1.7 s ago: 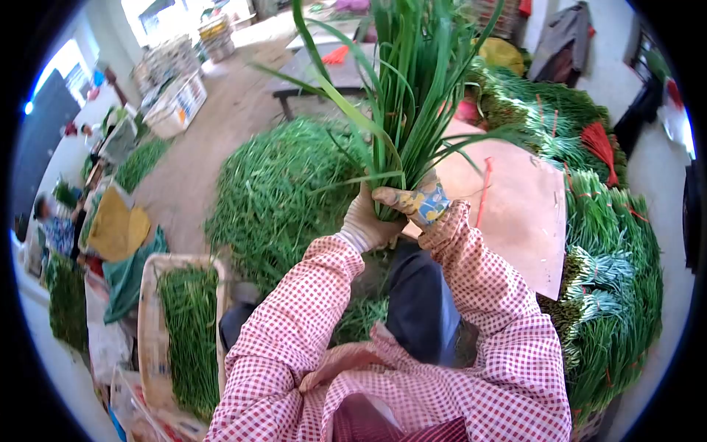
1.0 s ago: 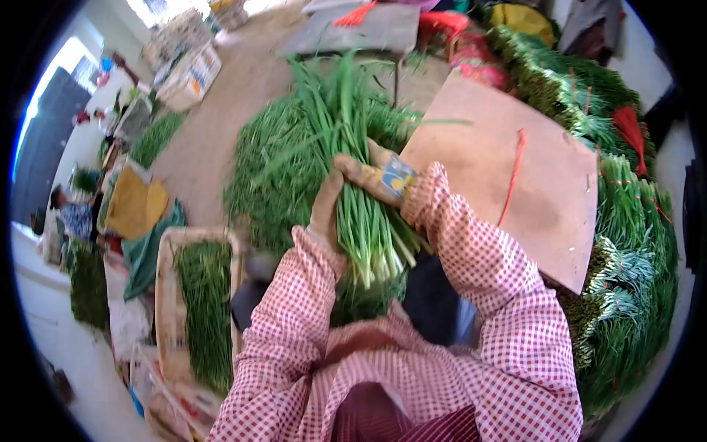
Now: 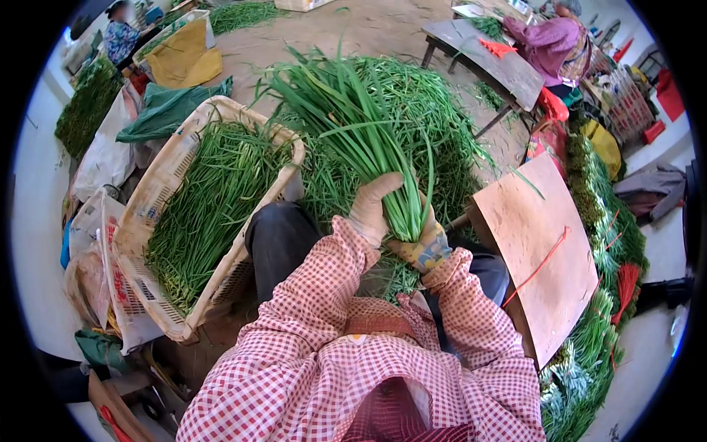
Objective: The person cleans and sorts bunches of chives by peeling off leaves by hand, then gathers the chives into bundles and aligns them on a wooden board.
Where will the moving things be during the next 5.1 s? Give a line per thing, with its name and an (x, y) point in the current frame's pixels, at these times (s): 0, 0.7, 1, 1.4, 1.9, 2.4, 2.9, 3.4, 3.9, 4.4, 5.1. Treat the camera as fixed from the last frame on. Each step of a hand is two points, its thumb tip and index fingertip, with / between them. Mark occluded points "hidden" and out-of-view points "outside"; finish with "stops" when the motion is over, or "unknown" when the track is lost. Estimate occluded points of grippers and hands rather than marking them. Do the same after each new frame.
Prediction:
bunch of green chives: (362, 144) (368, 182) (378, 177) (377, 168) (380, 165) (380, 172) (384, 171) (380, 173) (351, 152) (358, 145) (387, 197)
left hand: (396, 176)/(406, 169) (402, 263)/(398, 243) (393, 259)/(394, 240) (389, 243)/(372, 226) (377, 236)/(372, 220) (375, 243)/(377, 227) (374, 248)/(362, 220) (383, 243)/(366, 216) (347, 232)/(353, 205) (326, 197)/(367, 182) (332, 282)/(363, 264)
right hand: (384, 242)/(412, 191) (364, 257)/(361, 230) (381, 272)/(384, 242) (379, 225)/(380, 211) (369, 200)/(379, 198) (419, 243)/(418, 245) (386, 175)/(393, 167) (426, 159)/(422, 161) (532, 157)/(525, 163) (390, 275)/(386, 270) (443, 175)/(438, 172)

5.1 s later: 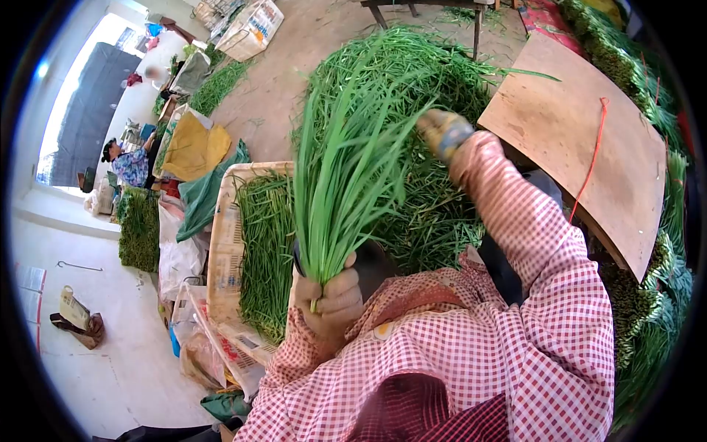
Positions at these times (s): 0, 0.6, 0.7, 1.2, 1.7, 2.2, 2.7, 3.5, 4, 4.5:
bunch of green chives: (337, 193) (330, 222) (326, 232) (261, 135) (312, 139) (328, 150) (343, 146) (384, 155) (350, 209) (323, 204)
left hand: (315, 289)/(347, 261) (308, 317)/(343, 292) (301, 327)/(336, 297) (234, 225)/(263, 188) (276, 212)/(311, 186) (297, 215)/(333, 190) (366, 196)/(377, 186) (435, 250)/(416, 212) (367, 202)/(387, 198) (346, 212)/(352, 196)
right hand: (421, 126)/(420, 124) (365, 165)/(361, 167) (408, 136)/(408, 131) (439, 157)/(439, 143) (371, 198)/(364, 190) (366, 178)/(372, 170) (390, 184)/(394, 177) (403, 214)/(403, 197) (409, 252)/(407, 210) (383, 267)/(385, 203)

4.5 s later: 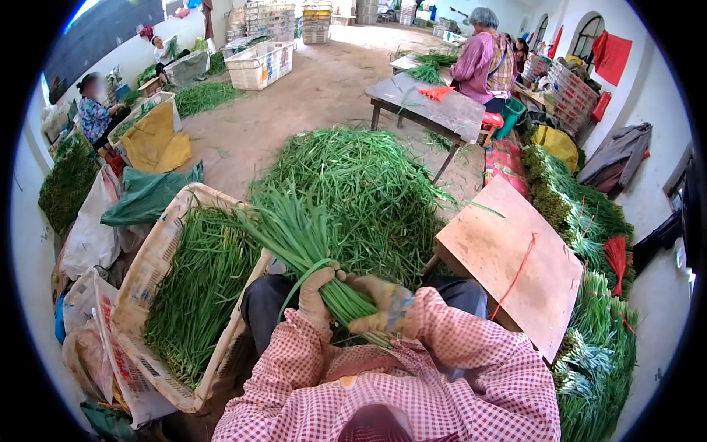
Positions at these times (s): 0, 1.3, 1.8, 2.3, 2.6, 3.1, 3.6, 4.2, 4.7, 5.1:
bunch of green chives: (309, 260) (312, 250) (340, 262) (449, 337) (470, 205) (495, 246) (504, 207) (504, 248) (506, 251) (503, 254)
left hand: (329, 273)/(334, 262) (341, 241)/(345, 245) (319, 242)/(331, 227) (273, 212)/(276, 213) (302, 236)/(301, 243) (308, 257)/(304, 253) (352, 281)/(339, 268) (358, 295)/(349, 290) (367, 302)/(358, 296) (445, 226)/(443, 223)
right hand: (353, 326)/(361, 276) (373, 310)/(373, 254) (415, 323)/(406, 291) (506, 355)/(495, 335) (529, 251)/(521, 226) (533, 299)/(535, 278) (550, 246)/(548, 228) (546, 295)/(547, 275) (529, 304)/(550, 279) (529, 302)/(547, 280)

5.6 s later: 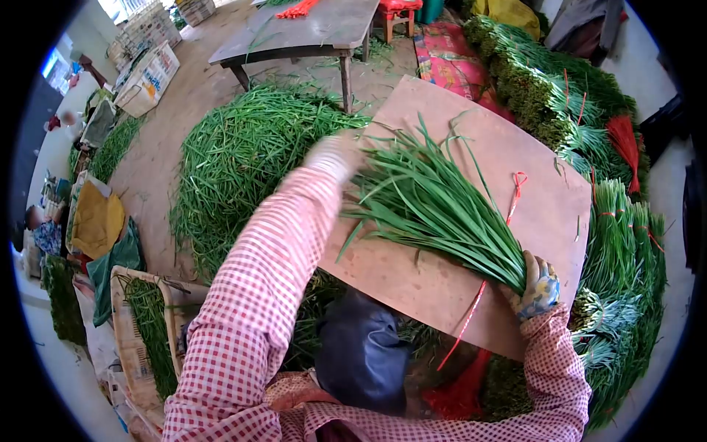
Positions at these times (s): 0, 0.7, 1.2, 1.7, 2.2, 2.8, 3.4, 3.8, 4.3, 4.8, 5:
bunch of green chives: (442, 210) (452, 217) (381, 309) stops
bunch of green chives: hidden hidden hidden hidden hidden (181, 383) (156, 389) (137, 376) (134, 349) (126, 278) (105, 307)
left hand: (350, 152)/(345, 149) (346, 166)/(337, 168) (275, 359)/(269, 359) (223, 426)/(216, 417) (190, 429)/(189, 429) (187, 426)/(183, 427) (155, 389)/(153, 386) (140, 377)/(141, 361) (179, 366)/(175, 363) (148, 379)/(141, 373) (175, 419)/(173, 363)
right hand: (503, 290)/(528, 251) (503, 289)/(528, 252) (515, 272)/(534, 240) (267, 238)/(255, 210) (177, 388)/(162, 379) (184, 382)/(177, 377) (165, 367)/(156, 368) (141, 398)/(124, 371) (110, 334)/(100, 311) (70, 251)/(57, 202) (53, 297)/(47, 255)

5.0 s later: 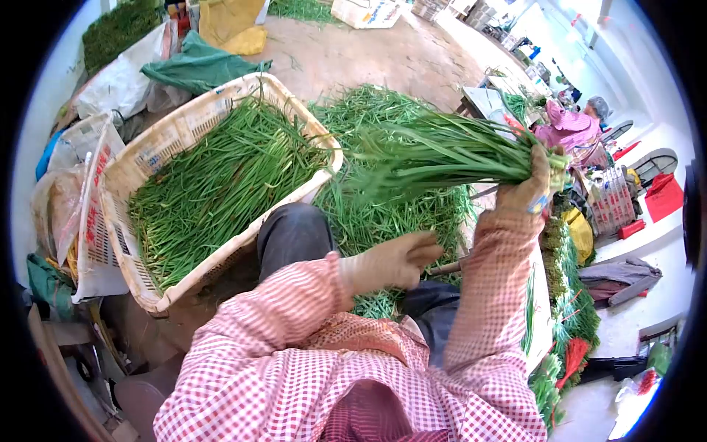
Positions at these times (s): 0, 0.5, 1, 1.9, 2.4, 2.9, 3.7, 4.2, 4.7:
bunch of green chives: (458, 158) (387, 228) (404, 193) (390, 196) (397, 210) (397, 180) (394, 207) (395, 215) (391, 215)
handful of loose chive leaves: hidden hidden hidden hidden (434, 261) (358, 274) (425, 289) (444, 248) (417, 240)
left hand: (425, 284)/(439, 241) (363, 188)/(404, 186) (426, 223)/(423, 211) (398, 229)/(399, 216) (400, 202)/(403, 203) (413, 148)/(411, 158) (389, 154)/(381, 160) (389, 169)/(395, 166) (382, 181)/(391, 175)
right hand: (537, 148)/(545, 140) (430, 332)/(437, 270) (403, 248)/(436, 216) (399, 243)/(420, 225) (420, 248)/(419, 229) (373, 291)/(373, 277) (414, 278)/(406, 261) (425, 268)/(439, 231) (410, 255)/(410, 247)

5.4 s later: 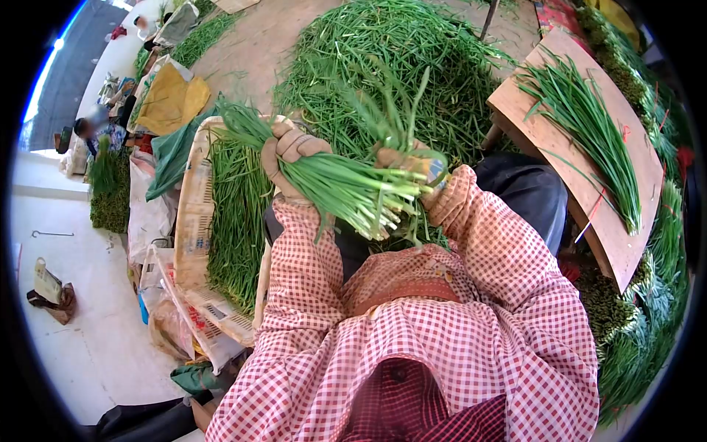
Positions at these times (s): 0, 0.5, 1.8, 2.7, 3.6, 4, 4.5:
bunch of green chives: (320, 175) (314, 169) (276, 144) (324, 146) (350, 147) (370, 156) (366, 141)
left hand: (266, 146)/(275, 135) (273, 130)/(272, 131) (245, 124)/(251, 127) (312, 125)/(318, 114) (401, 204)/(402, 187) (398, 229)/(411, 202) (409, 220)/(408, 197)
right hand: (389, 146)/(376, 142) (403, 159)/(388, 134) (425, 238)/(428, 230) (388, 234)/(392, 144) (378, 227)/(376, 174) (393, 202)/(380, 172) (383, 173)/(384, 158)

